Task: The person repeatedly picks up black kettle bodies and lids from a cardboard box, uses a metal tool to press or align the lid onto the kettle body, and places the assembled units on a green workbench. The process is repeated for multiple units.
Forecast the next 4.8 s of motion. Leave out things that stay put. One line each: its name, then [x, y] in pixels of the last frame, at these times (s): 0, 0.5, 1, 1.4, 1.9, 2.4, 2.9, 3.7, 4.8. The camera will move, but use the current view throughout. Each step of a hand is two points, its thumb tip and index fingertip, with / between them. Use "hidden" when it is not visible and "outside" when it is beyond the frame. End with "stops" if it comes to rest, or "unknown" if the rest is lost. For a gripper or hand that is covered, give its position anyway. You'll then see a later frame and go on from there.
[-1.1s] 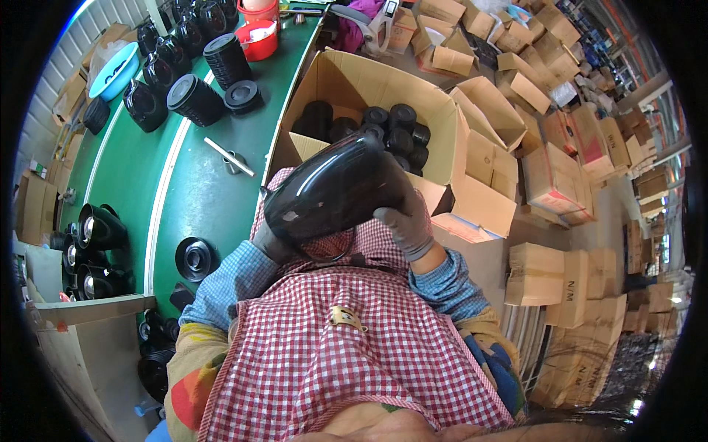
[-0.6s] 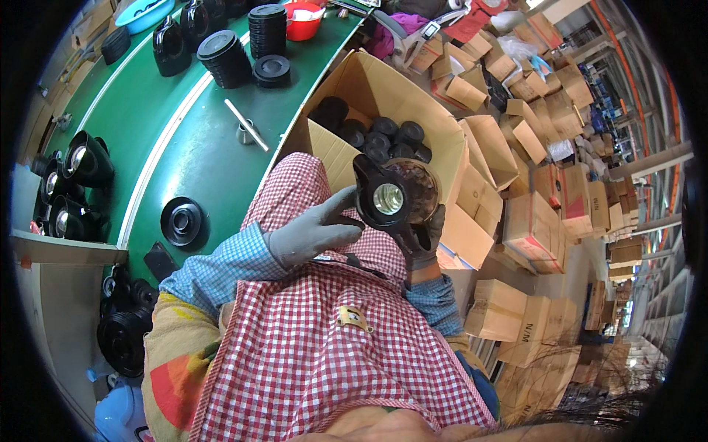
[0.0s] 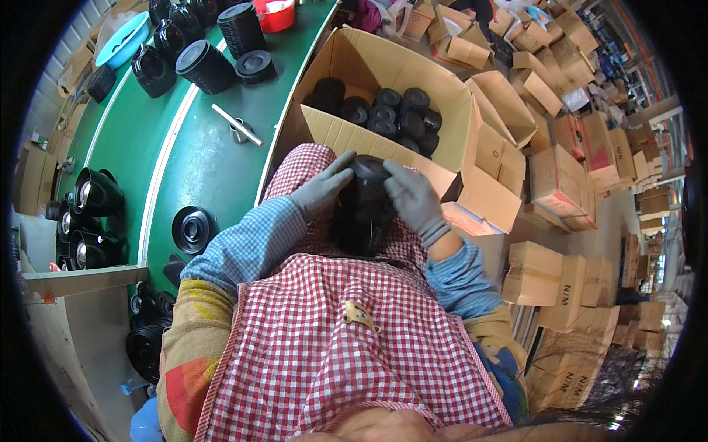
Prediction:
black kettle body: [363, 204] [354, 205] [341, 211] [363, 208] stops
metal T-handle tool: [238, 127] [238, 127] [238, 127] [238, 127] [364, 151] [367, 175] [369, 179] [364, 138] [381, 164]
left hand: [350, 169]/[354, 155] [345, 175]/[349, 166] [383, 177]/[387, 178] [214, 131]/[228, 103] [338, 148]/[331, 140] [356, 165]/[354, 161] [363, 158]/[345, 166] [393, 195]/[400, 171] [365, 174]/[360, 179]
right hand: [387, 181]/[387, 165] [399, 190]/[392, 168] [348, 224]/[330, 179] [410, 150]/[404, 134] [384, 159]/[374, 125] [384, 188]/[377, 161] [383, 192]/[375, 157] [415, 142]/[365, 138] [375, 177]/[380, 168]

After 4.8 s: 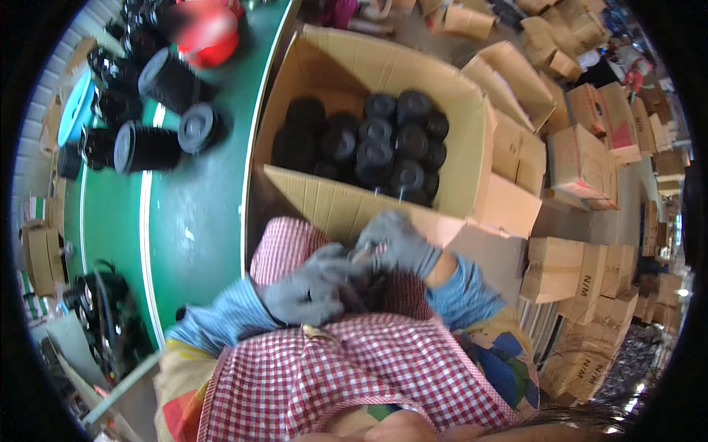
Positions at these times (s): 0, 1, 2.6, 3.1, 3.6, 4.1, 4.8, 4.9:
black kettle body: [363, 293] [363, 293] [338, 290] [332, 297] [341, 296] [350, 292] [342, 292] [344, 284]
metal T-handle tool: [363, 255] [357, 266] [198, 210] [196, 236] stops
left hand: [335, 308]/[332, 305] [343, 268]/[336, 258] [198, 221]/[191, 223] [290, 209]/[306, 195] [311, 216]/[333, 209] [272, 209]/[290, 193] [331, 245]/[348, 233] [322, 227]/[337, 214]
right hand: [359, 263]/[365, 247] [359, 252]/[327, 226] [347, 311]/[356, 254] [387, 282]/[399, 233] [374, 301]/[366, 252] [404, 264]/[389, 222] [396, 293]/[363, 249] [429, 254]/[392, 219]

